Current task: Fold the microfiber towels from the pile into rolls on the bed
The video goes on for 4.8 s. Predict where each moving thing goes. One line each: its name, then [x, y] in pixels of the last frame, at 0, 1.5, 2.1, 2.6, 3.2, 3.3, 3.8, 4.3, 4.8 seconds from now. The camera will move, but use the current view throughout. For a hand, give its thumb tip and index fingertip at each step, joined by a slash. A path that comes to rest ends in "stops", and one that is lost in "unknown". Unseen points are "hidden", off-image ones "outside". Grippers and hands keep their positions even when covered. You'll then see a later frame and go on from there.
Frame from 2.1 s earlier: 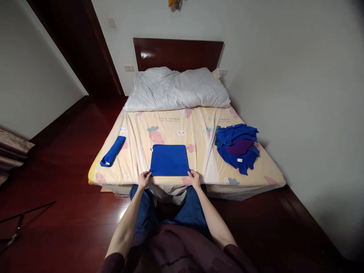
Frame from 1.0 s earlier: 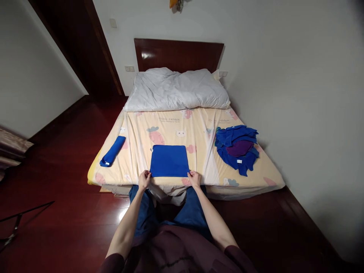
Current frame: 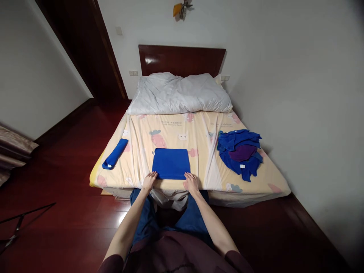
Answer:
blue microfiber towel: [171, 164] [171, 168] [172, 168] [171, 168] [172, 171] [172, 172] [172, 172] [172, 172] [173, 177]
left hand: [153, 179]/[159, 174] [151, 176]/[151, 180] [155, 182]/[160, 175] [153, 181]/[159, 175] [153, 175]/[153, 172] [154, 174]/[153, 172] [154, 174]/[152, 172] [156, 183]/[159, 175] [151, 185]/[158, 178]
right hand: [187, 181]/[182, 175] [191, 178]/[192, 182] [187, 183]/[184, 177] [190, 182]/[185, 176] [192, 179]/[191, 179] [192, 178]/[191, 179] [191, 177]/[191, 178] [187, 183]/[185, 176] [192, 185]/[188, 180]

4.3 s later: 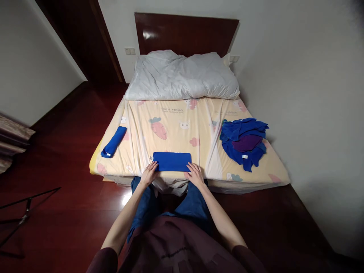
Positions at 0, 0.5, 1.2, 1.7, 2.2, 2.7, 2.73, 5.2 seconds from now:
blue microfiber towel: [172, 162] [173, 166] [172, 164] [173, 163] [173, 163] [171, 163] [171, 162] [116, 140]
left hand: [156, 172]/[159, 164] [151, 174]/[158, 167] [154, 161]/[153, 161] [162, 171]/[165, 165] [163, 174]/[164, 164] [159, 163]/[159, 167] [159, 162]/[159, 167] [99, 132]/[85, 123]
right hand: [188, 172]/[185, 165] [192, 175]/[188, 170] [192, 164]/[192, 163] [184, 168]/[181, 161] [188, 169]/[186, 160] [187, 166]/[184, 161] [187, 166]/[184, 161] [129, 158]/[131, 148]

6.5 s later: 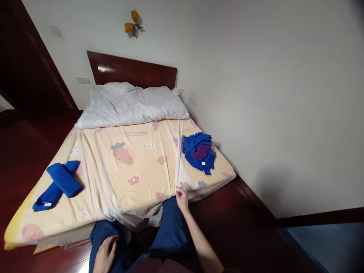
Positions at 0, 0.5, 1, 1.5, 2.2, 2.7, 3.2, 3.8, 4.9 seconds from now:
blue microfiber towel: [196, 142] [194, 142] [189, 147] [156, 188] [148, 209] [151, 229] [143, 243] [142, 254] [143, 238]
right hand: [178, 191]/[175, 188] [191, 153]/[191, 151] [174, 166]/[170, 165] [136, 237]/[132, 239] [144, 245]/[146, 252] [176, 208]/[179, 210] [177, 232]/[175, 230] [193, 246]/[191, 247] [197, 207]/[195, 204]

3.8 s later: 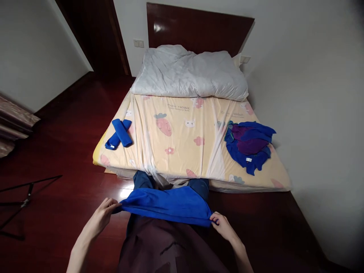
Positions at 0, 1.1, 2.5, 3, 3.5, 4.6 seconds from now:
blue microfiber towel: [168, 206] [171, 196] [177, 180] [190, 125] [183, 150] [181, 153]
left hand: [114, 207]/[123, 207] [113, 191]/[113, 191] [120, 146]/[121, 148] [127, 124]/[130, 121] [142, 162]/[143, 161] [133, 161]/[135, 159]
right hand: [212, 223]/[210, 223] [230, 197]/[228, 193] [246, 164]/[242, 163] [255, 144]/[253, 140] [228, 166]/[225, 165] [225, 170]/[225, 166]

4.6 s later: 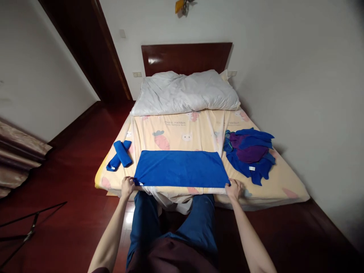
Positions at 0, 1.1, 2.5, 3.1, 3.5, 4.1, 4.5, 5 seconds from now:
left hand: [134, 181]/[135, 178] [144, 149]/[144, 149] [145, 171]/[145, 163] [145, 173]/[145, 165] [163, 222]/[167, 219] [179, 227]/[180, 208] [187, 203]/[180, 187] [186, 187]/[181, 178]
right hand: [229, 183]/[228, 179] [218, 151]/[217, 151] [219, 177]/[222, 168] [214, 183]/[217, 175] [201, 221]/[197, 213] stops

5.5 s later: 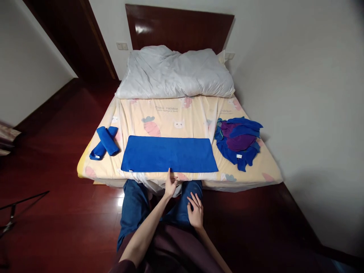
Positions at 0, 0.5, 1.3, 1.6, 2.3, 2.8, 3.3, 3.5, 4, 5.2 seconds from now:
blue microfiber towel: [169, 154] [169, 155] [169, 156] [169, 155] [167, 150] [154, 138] [159, 144] [166, 156] [167, 183] [166, 153]
left hand: [178, 179]/[169, 169] [174, 183]/[168, 170] [175, 182]/[169, 170] [176, 182]/[169, 170] [160, 173]/[159, 167] [109, 131]/[111, 128] [116, 124]/[118, 121] [123, 142]/[125, 139] [122, 155]/[125, 153] [146, 168]/[145, 168]
right hand: [190, 203]/[186, 197] [187, 164]/[182, 164] [170, 138]/[170, 139] [171, 136]/[170, 135] [172, 123]/[172, 123] [183, 117]/[185, 115] [198, 135]/[201, 129] [208, 156]/[209, 148] [212, 170]/[211, 163] [182, 171]/[185, 171]

